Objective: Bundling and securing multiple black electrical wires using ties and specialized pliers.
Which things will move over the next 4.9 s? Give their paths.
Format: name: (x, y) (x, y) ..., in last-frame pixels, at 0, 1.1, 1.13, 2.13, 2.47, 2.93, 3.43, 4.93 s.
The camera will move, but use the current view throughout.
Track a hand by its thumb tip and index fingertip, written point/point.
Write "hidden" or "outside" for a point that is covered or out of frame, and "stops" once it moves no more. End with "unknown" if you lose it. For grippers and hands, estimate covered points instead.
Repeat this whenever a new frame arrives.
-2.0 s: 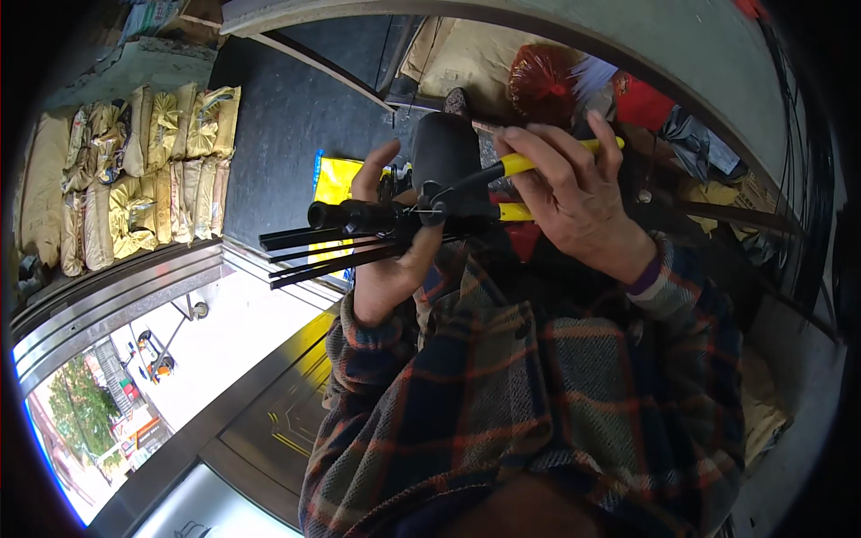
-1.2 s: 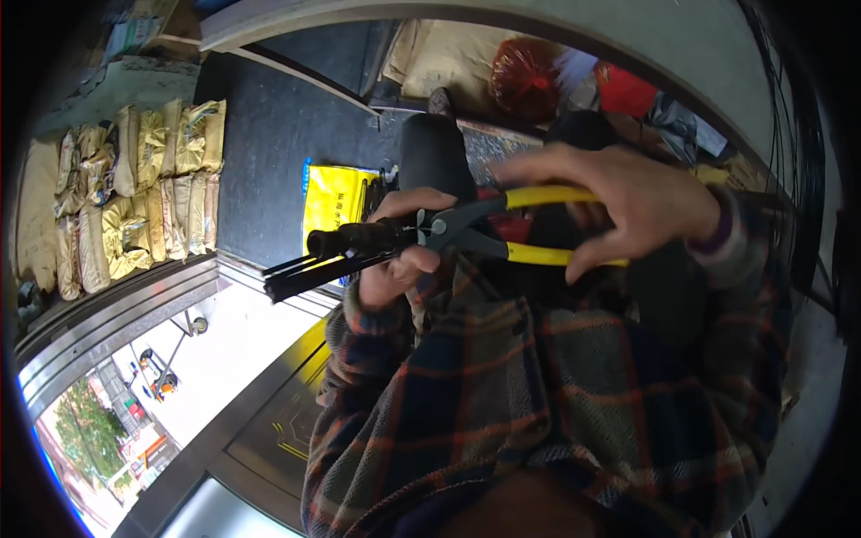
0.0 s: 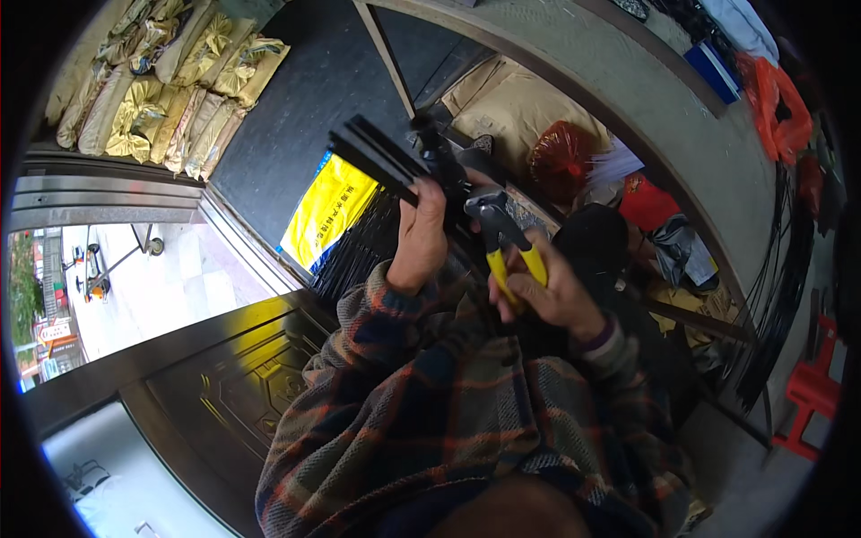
yellow-handled end-cutting pliers: (504, 242) (664, 61) (673, 33) outside (612, 79) (636, 145) (615, 222) (561, 230)
bundle of black rods with plastic hub: (428, 182) (442, 174) (443, 171) (453, 158) (477, 161) (499, 224) (504, 218) (449, 216)
left hand: (404, 180)/(473, 180) (429, 163)/(481, 154) (440, 166)/(491, 160) (447, 150)/(486, 147) (485, 156)/(528, 144) (512, 225)/(556, 209) (522, 232)/(547, 192) (463, 219)/(504, 210)
right hand: (516, 278)/(508, 260) (623, 82)/(632, 76) (638, 51)/(641, 48) outside (552, 123)/(557, 113) (567, 209)/(566, 192) (559, 217)/(577, 196) (592, 234)/(586, 209)

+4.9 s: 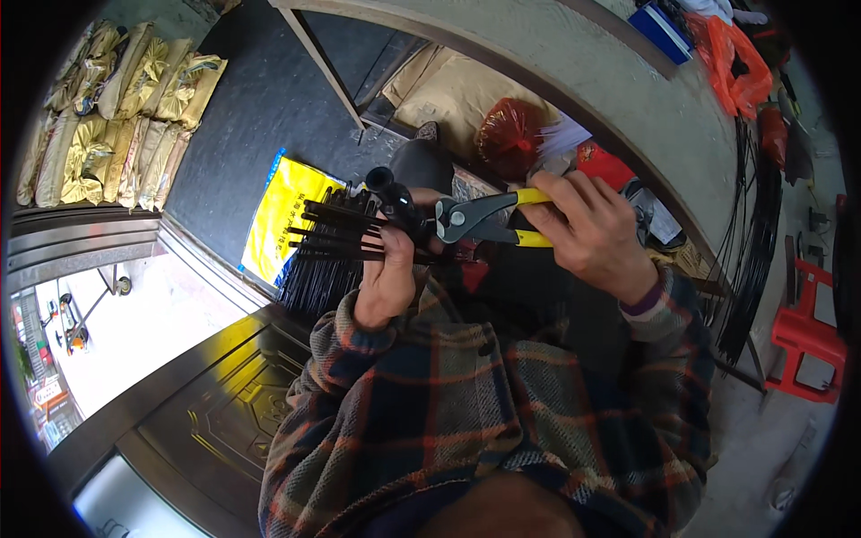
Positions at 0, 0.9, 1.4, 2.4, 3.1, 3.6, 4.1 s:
yellow-handled end-cutting pliers: (506, 218) (485, 216) (545, 225) (469, 165) (454, 148) (345, 198) (380, 221)
bundle of black rods with plastic hub: (383, 225) (360, 229) (390, 240) (318, 200) (239, 224) (285, 246) (318, 246)
left hand: (394, 228)/(443, 206) (364, 228)/(418, 192) (400, 251)/(450, 216) (277, 210)/(385, 173) (192, 246)/(236, 207) (277, 303)/(335, 218) (378, 301)/(358, 223)
right hand: (540, 217)/(529, 192) (528, 213)/(506, 196) (561, 245)/(545, 233) (523, 201)/(501, 182) (513, 165)/(502, 132) (441, 188)/(427, 163) (467, 194)/(451, 166)

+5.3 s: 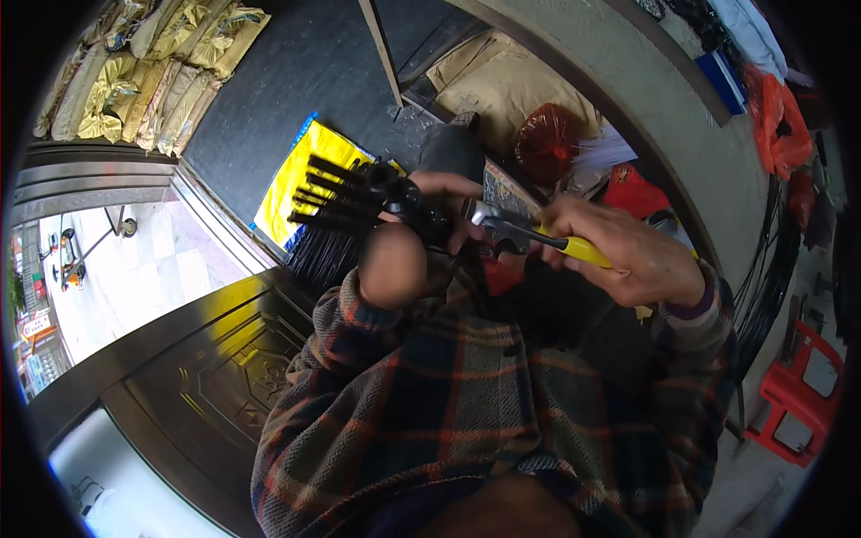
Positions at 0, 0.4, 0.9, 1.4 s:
yellow-handled end-cutting pliers: (541, 237) (558, 237) (623, 139) (697, 135)
bundle of black rods with plastic hub: (393, 208) (426, 192) (488, 147) (418, 123)
left hand: (386, 232)/(469, 192) (397, 217)/(488, 203) (509, 154)/(508, 121) (318, 78)/(369, 69)
right hand: (560, 261)/(551, 239) (569, 266)/(565, 234) (632, 153)/(632, 127) (604, 237)/(568, 178)

